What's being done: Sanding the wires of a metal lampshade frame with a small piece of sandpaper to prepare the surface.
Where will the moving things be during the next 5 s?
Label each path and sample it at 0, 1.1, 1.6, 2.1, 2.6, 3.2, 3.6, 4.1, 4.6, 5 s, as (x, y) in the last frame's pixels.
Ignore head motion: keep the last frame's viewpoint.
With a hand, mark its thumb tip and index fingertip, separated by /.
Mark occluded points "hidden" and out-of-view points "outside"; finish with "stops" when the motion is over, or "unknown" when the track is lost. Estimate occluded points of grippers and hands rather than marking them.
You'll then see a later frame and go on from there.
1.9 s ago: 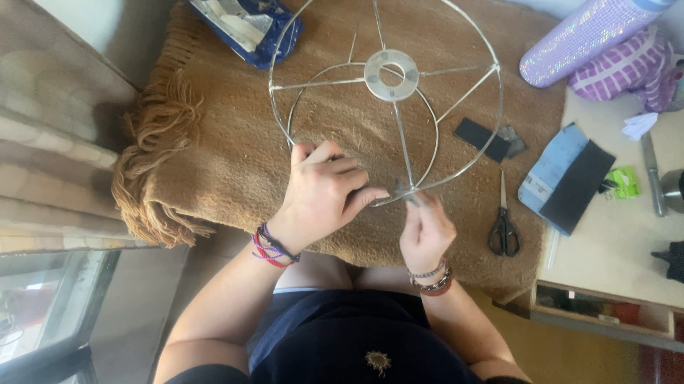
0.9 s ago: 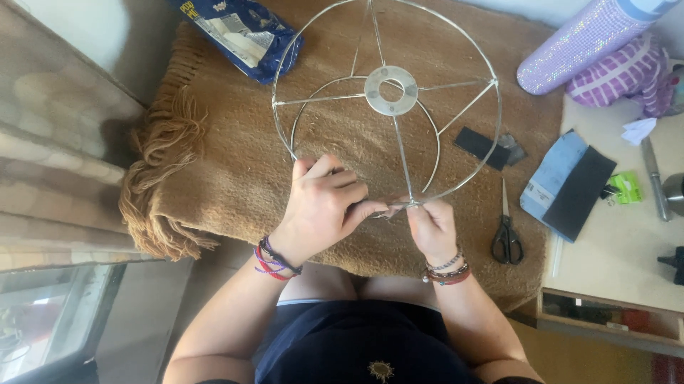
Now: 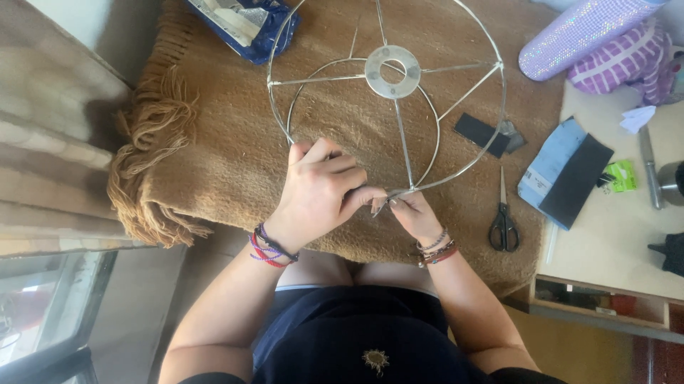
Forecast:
metal wire lampshade frame: (385, 91) (385, 92) (391, 94) (388, 87) (372, 90) (352, 85) (360, 85) stops
small folded blue-backed sandpaper piece: (383, 203) (428, 180) (437, 195) (437, 197) (449, 215) (448, 206) (431, 208) (390, 192) (389, 187) (376, 187)
left hand: (388, 197)/(354, 193) (410, 188)/(402, 187) (406, 186)/(402, 189) (403, 182)/(399, 187) (358, 185)/(330, 154) (318, 197)/(305, 175) (362, 201)/(375, 201) (368, 199)/(357, 172) (369, 192)/(344, 186) (362, 188)/(348, 184)
right hand: (389, 199)/(373, 201) (434, 194)/(429, 179) (444, 200)/(432, 190) (447, 209)/(434, 195) (460, 223)/(447, 206) (459, 209)/(447, 206) (423, 217)/(434, 201) (384, 200)/(385, 192) (385, 200)/(383, 194) (370, 197)/(370, 194)

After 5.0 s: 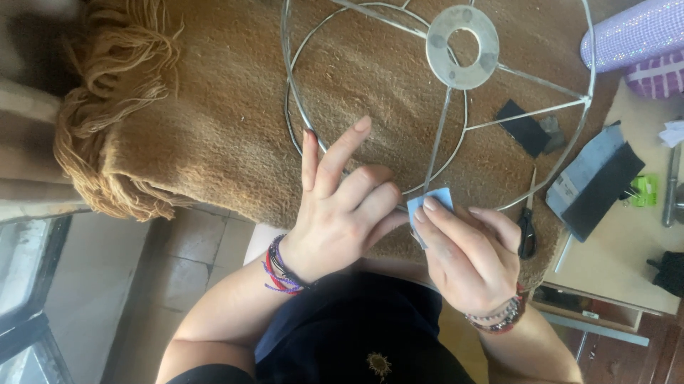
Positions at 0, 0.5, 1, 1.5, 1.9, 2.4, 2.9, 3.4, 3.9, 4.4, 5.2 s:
metal wire lampshade frame: (440, 80) (442, 81) (449, 84) (443, 84) (447, 77) (457, 82) (464, 84) (470, 88) (473, 82) (454, 91) (416, 95)
small folded blue-backed sandpaper piece: (430, 209) (446, 208) (433, 215) (454, 201) (511, 207) (510, 206) (495, 203) (481, 214) (478, 219) (443, 232) (362, 218)
left hand: (415, 212)/(391, 199) (421, 215)/(392, 198) (417, 217)/(390, 200) (403, 204)/(394, 194) (452, 208)/(435, 220) (445, 204)/(451, 210) (442, 207)/(446, 217) (452, 211)/(445, 215) (455, 203)/(442, 210) (402, 231)/(400, 206) (369, 213)/(383, 184)
right hand: (420, 222)/(420, 217) (435, 221)/(430, 216) (424, 225)/(422, 221) (439, 219)/(441, 209) (501, 219)/(511, 193) (510, 225)/(509, 203) (487, 218)/(483, 199) (485, 232)/(473, 208) (477, 225)/(468, 212) (456, 228)/(456, 242) (423, 206)/(420, 193)

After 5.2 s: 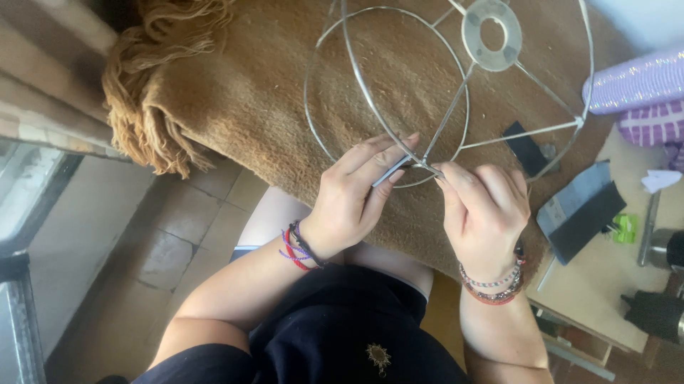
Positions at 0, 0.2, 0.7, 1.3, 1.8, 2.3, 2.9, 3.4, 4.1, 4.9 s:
metal wire lampshade frame: (462, 64) (443, 62) (428, 62) (422, 61) (426, 65) (424, 64) (423, 64) (412, 64) (467, 221) (436, 289)
small folded blue-backed sandpaper piece: (392, 171) (387, 166) (390, 185) (389, 181) (403, 167) (399, 172) (394, 179) (409, 210) (606, 244) (657, 247)
left hand: (399, 167)/(417, 141) (389, 169)/(403, 138) (372, 188)/(381, 151) (373, 193)/(378, 153) (383, 183)/(390, 146) (386, 200)/(386, 174) (386, 211)/(387, 174) (384, 212)/(383, 200) (594, 110)/(640, 83) (515, 188)/(503, 191)
right hand: (444, 176)/(441, 166) (426, 171)/(426, 163) (427, 171)/(429, 169) (422, 171)/(427, 166) (425, 170)/(426, 165) (422, 174)/(425, 166) (421, 172)/(423, 167) (418, 209)/(427, 199) (598, 247)/(612, 237) (612, 221)/(666, 205)

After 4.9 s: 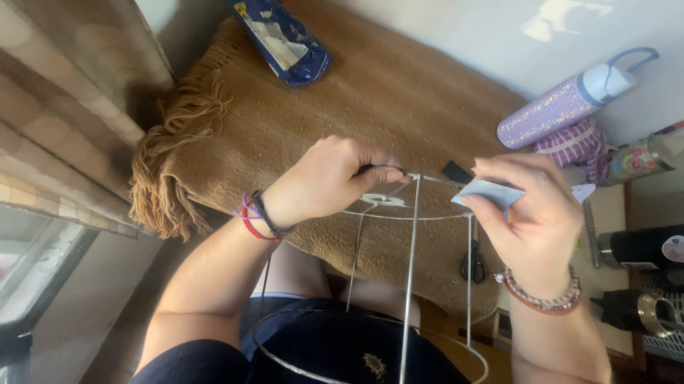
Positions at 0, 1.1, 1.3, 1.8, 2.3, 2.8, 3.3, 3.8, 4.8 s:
metal wire lampshade frame: (376, 261) (383, 225) (384, 225) (383, 227) (385, 227) (387, 229) (387, 228) (384, 227) (374, 223)
small folded blue-backed sandpaper piece: (487, 195) (461, 167) (446, 166) (452, 167) (444, 159) (441, 145) (444, 154) (432, 157) (449, 139)
left hand: (402, 176)/(403, 184) (410, 150)/(402, 162) (412, 149)/(407, 159) (408, 147)/(407, 157) (410, 149)/(408, 158) (409, 150)/(404, 161) (408, 150)/(404, 161) (403, 152)/(400, 160) (381, 134)/(389, 139)
right hand: (463, 187)/(479, 169) (456, 140)/(459, 147) (443, 144)/(450, 145) (459, 144)/(466, 137) (445, 140)/(448, 137) (444, 131)/(441, 137) (444, 141)/(440, 150) (445, 152)/(431, 164) (445, 117)/(452, 115)

